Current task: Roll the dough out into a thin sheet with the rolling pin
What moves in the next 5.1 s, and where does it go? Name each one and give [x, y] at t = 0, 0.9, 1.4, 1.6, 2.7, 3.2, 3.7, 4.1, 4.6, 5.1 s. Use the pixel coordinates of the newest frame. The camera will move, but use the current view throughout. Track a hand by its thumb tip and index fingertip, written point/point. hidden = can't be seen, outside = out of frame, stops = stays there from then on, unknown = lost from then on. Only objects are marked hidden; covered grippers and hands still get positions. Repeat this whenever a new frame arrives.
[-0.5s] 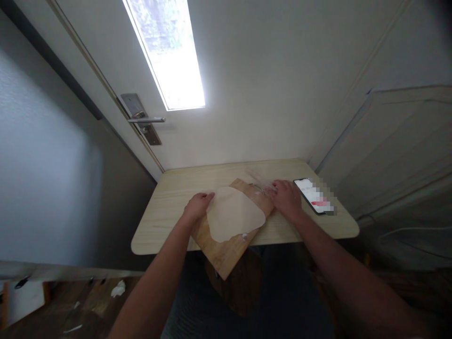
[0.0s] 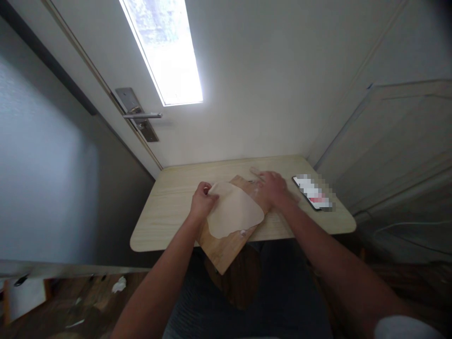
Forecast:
pale dough sheet: [233, 209] [233, 213] [235, 221] [235, 219] [233, 221] [227, 221] [216, 211] [201, 220] [223, 231] [212, 219]
wooden cutting board: [231, 222] [231, 222] [234, 231] [233, 231] [232, 229] [232, 229] [232, 229] [232, 229] [232, 229] [231, 225]
left hand: [218, 197]/[211, 191] [219, 204]/[213, 196] [221, 209]/[215, 202] [220, 207]/[213, 200] [218, 212]/[210, 203] [212, 213]/[201, 203] [203, 194]/[193, 182] [196, 194]/[197, 181] [226, 209]/[234, 205] [204, 198]/[207, 195]
right hand: [258, 183]/[259, 176] [234, 198]/[233, 196] [237, 203]/[238, 201] [235, 199]/[238, 199] [234, 204]/[236, 201] [227, 204]/[231, 200] [222, 193]/[227, 188] [215, 214]/[216, 209] [233, 206]/[233, 207] [255, 209]/[264, 193]

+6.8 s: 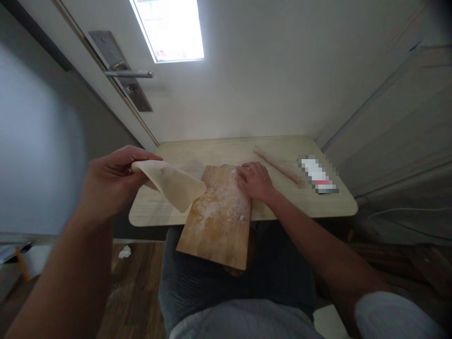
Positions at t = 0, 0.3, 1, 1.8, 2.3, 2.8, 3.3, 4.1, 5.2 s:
pale dough sheet: [173, 184] [165, 182] [171, 185] [166, 182] [181, 200] [179, 196] [196, 224] [220, 222] [224, 189]
wooden cutting board: [219, 214] [218, 213] [218, 212] [220, 213] [220, 213] [220, 213] [220, 213] [220, 213] [226, 191]
wooden rolling pin: [279, 167] [279, 167] [279, 167] [279, 167] [257, 160] [247, 174] [269, 168] [270, 172] [270, 172]
left hand: [161, 169]/[159, 163] [153, 171]/[153, 164] [159, 179]/[159, 171] [158, 170]/[157, 164] [177, 185]/[178, 181] [175, 186]/[176, 181] [208, 200]/[217, 197] [208, 213]/[211, 207] [207, 191]/[202, 181]
right hand: [239, 177]/[237, 170] [235, 178]/[234, 173] [235, 172]/[234, 172] [249, 167]/[249, 160] [253, 162]/[252, 156] [239, 173]/[237, 169] [261, 165]/[261, 161] [233, 211]/[227, 213] [242, 200]/[245, 184]

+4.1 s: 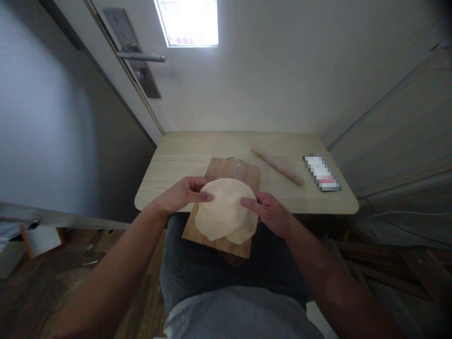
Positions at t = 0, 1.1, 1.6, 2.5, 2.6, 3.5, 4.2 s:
pale dough sheet: [226, 209] [230, 180] [232, 180] [232, 190] [233, 191] [228, 193] [228, 193]
wooden cutting board: [226, 204] [231, 183] stops
wooden rolling pin: [278, 166] [278, 166] [278, 166] [279, 162] [278, 163] [241, 164] [244, 164]
left hand: [215, 200]/[217, 195] [212, 181]/[208, 171] [212, 181]/[209, 179] [209, 183]/[210, 182] [219, 175]/[219, 170] [219, 164]/[219, 166] [227, 148]/[229, 147]
right hand: [239, 200]/[233, 202] [246, 192]/[250, 177] [250, 192]/[250, 188] [281, 174]/[284, 166] [280, 168]/[285, 163] [246, 177]/[246, 174] [249, 180]/[249, 177]

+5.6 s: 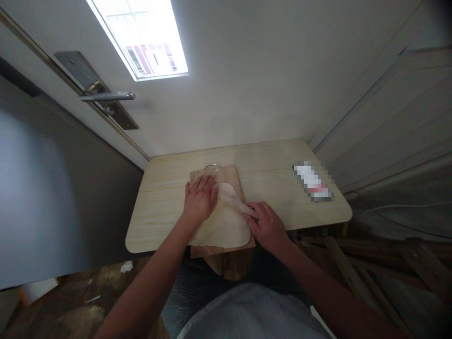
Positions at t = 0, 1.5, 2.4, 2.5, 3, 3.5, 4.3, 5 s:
wooden rolling pin: [235, 203] [229, 188] [228, 201] [228, 206] [235, 201] [231, 209] [242, 194] [228, 222]
left hand: [217, 188]/[215, 177] [206, 191]/[204, 181] [206, 196]/[206, 186] [207, 197]/[207, 187] [228, 178]/[227, 169] [218, 188]/[217, 175] [228, 173]/[227, 168] [212, 205]/[211, 192]
right hand: [246, 214]/[247, 207] [246, 187]/[249, 179] [248, 210]/[247, 202] [246, 216]/[246, 208] [246, 215]/[246, 205] [240, 226]/[241, 212] [257, 193]/[258, 189] [237, 235]/[239, 226]

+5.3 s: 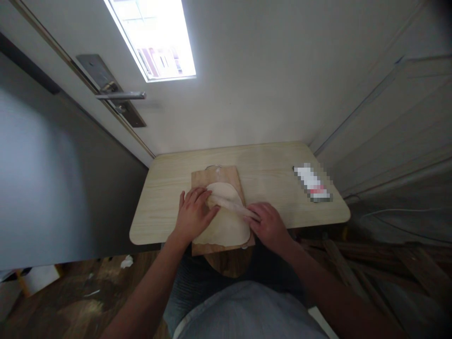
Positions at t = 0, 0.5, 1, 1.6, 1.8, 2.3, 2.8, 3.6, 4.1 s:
pale dough sheet: [222, 217] [225, 217] [209, 214] stops
wooden rolling pin: [235, 207] [240, 204] [242, 206] [233, 212] [224, 214] [232, 212] [233, 202] [234, 206] [231, 203]
left hand: [215, 206]/[212, 194] [218, 215]/[205, 195] [212, 212]/[208, 195] [207, 219]/[205, 206] [196, 201]/[196, 192] [219, 190]/[217, 178] [224, 180]/[222, 171] [222, 193]/[217, 182] [222, 189]/[215, 179]
right hand: [245, 218]/[246, 212] [257, 213]/[255, 207] [257, 216]/[256, 209] [250, 222]/[249, 216] [247, 227]/[246, 221] [247, 220]/[252, 208] [250, 201]/[256, 189] [247, 210]/[247, 200] [239, 208]/[241, 201]

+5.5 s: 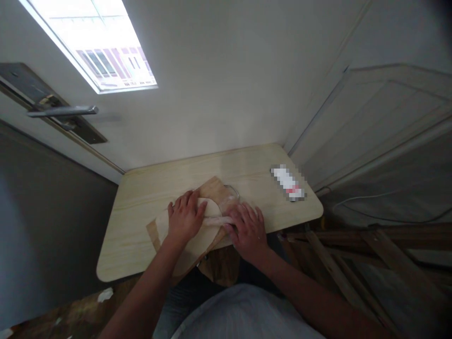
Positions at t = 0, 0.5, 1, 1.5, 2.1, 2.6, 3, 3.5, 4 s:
wooden rolling pin: [214, 220] [216, 208] [219, 216] [215, 209] [219, 211] [220, 218] [220, 215] [218, 206] [216, 200]
left hand: [204, 202]/[199, 191] [207, 188]/[202, 185] [205, 204]/[197, 193] [203, 190]/[197, 185] [205, 199]/[199, 190] [210, 205]/[202, 190] [207, 205]/[201, 193] [208, 191]/[203, 184] [206, 185]/[203, 186]
right hand: [227, 224]/[228, 211] [226, 203]/[230, 190] [228, 217]/[234, 205] [224, 200]/[229, 188] [227, 212]/[232, 199] [226, 221]/[232, 213] [227, 219]/[231, 207] [224, 204]/[228, 192] [221, 193]/[226, 182]

